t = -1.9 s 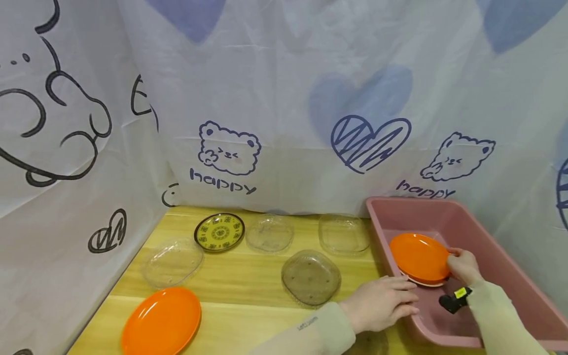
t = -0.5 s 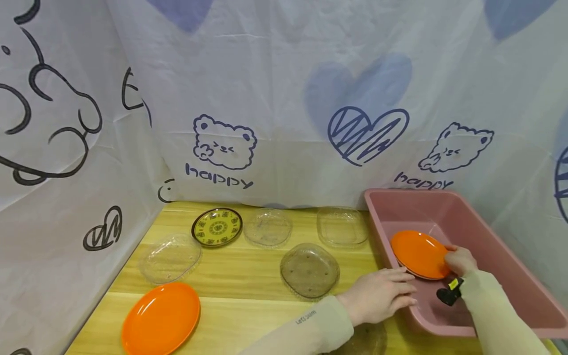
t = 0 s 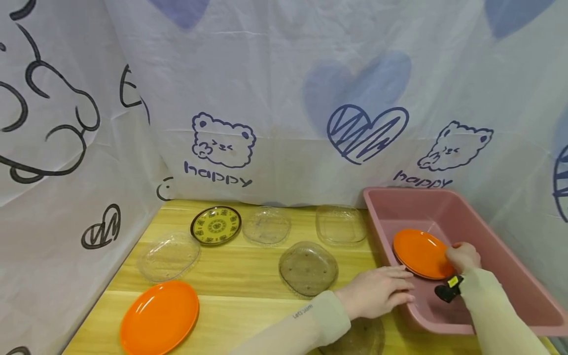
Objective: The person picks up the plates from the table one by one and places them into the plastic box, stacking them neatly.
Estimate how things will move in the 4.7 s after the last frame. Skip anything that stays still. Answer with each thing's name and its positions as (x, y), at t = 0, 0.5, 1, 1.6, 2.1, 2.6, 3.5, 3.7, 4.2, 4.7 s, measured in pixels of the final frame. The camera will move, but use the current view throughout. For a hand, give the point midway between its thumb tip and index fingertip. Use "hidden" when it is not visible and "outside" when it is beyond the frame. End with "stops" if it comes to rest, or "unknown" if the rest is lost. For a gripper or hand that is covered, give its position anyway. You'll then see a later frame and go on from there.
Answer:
yellow patterned plate: (216, 226) (216, 226) (216, 226) (216, 226) (216, 226) (222, 239) (254, 272) stops
left hand: (406, 287) (375, 254) (297, 230) (246, 231) (239, 240) (246, 249) (263, 247) (242, 241) (234, 259) (234, 254)
right hand: (441, 245) (418, 216) (367, 210) (313, 229) (303, 242) (300, 244) (298, 248) (297, 249) (293, 251) (292, 249)

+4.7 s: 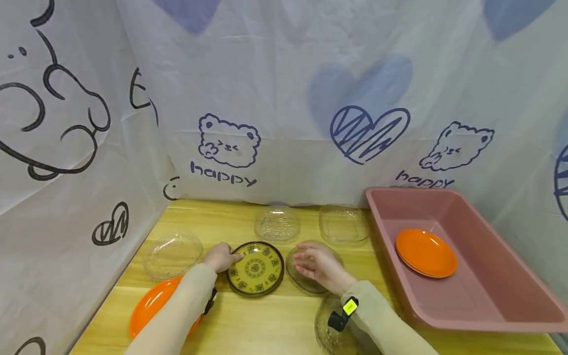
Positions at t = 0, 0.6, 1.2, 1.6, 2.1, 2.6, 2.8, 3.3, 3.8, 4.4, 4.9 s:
yellow patterned plate: (255, 268) (250, 265) (251, 259) (262, 249) (285, 238) (299, 235) (302, 237) (306, 239) (312, 239) (327, 229) (356, 214)
left hand: (239, 252) (238, 247) (238, 242) (245, 235) (267, 223) (279, 222) (281, 224) (285, 227) (290, 228) (294, 223) (321, 224)
right hand: (296, 247) (296, 247) (301, 246) (307, 243) (316, 233) (324, 227) (322, 225) (321, 231) (326, 232) (341, 226) (370, 212)

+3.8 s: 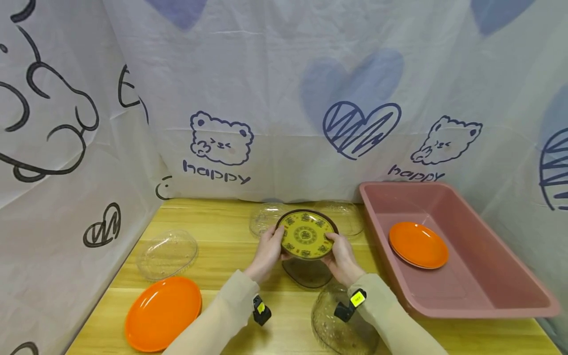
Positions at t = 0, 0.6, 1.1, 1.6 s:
yellow patterned plate: (306, 235) (322, 225) (349, 210) (382, 205)
left hand: (285, 224) (288, 219) (315, 220) (354, 232)
right hand: (321, 228) (336, 221) (363, 207) (393, 203)

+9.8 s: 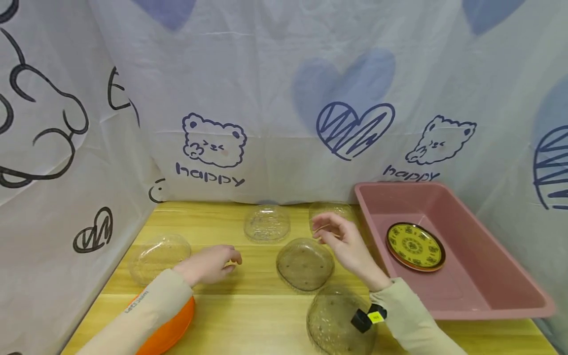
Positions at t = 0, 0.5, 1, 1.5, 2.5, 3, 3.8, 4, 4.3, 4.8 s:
orange plate: (170, 327) (170, 327) (170, 327) (162, 319) (167, 320) (191, 312) (214, 307) (221, 304) (236, 294) (265, 268)
left hand: (239, 263) (207, 288) (197, 290) (184, 282) (162, 296) (182, 284) (212, 274) (218, 271) (227, 262) (246, 244)
right hand: (313, 225) (279, 254) (265, 271) (259, 278) (251, 278) (257, 275) (273, 267) (275, 266) (283, 258) (301, 242)

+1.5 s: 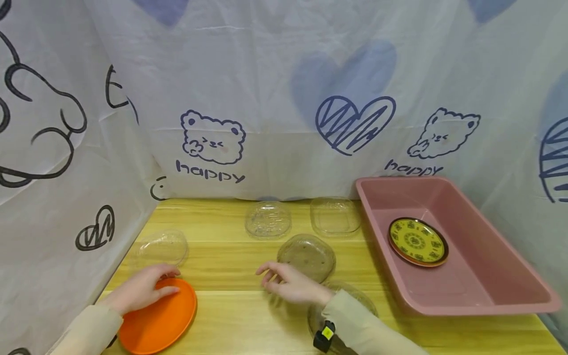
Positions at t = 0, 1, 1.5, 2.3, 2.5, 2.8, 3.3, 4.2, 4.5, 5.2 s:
orange plate: (159, 317) (165, 318) (188, 309) (210, 305) (218, 301) (233, 292) (261, 265) (290, 247) (297, 247) (306, 248)
left hand: (186, 279) (164, 293) (184, 281) (214, 270) (219, 268) (228, 258) (247, 241) (271, 230) (275, 229) (286, 230)
right hand: (259, 275) (252, 275) (258, 272) (274, 263) (276, 262) (284, 254) (302, 239) (317, 230) (317, 231) (323, 234)

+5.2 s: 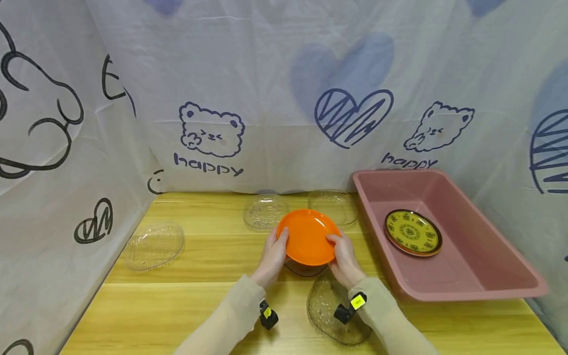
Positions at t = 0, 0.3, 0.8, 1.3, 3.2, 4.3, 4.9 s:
orange plate: (308, 237) (313, 234) (330, 220) (358, 199) (427, 211) (417, 224) (416, 226)
left hand: (285, 222) (286, 221) (288, 211) (306, 201) (389, 252) stops
right hand: (322, 227) (325, 226) (343, 214) (372, 195) (434, 204) (422, 217) (427, 217)

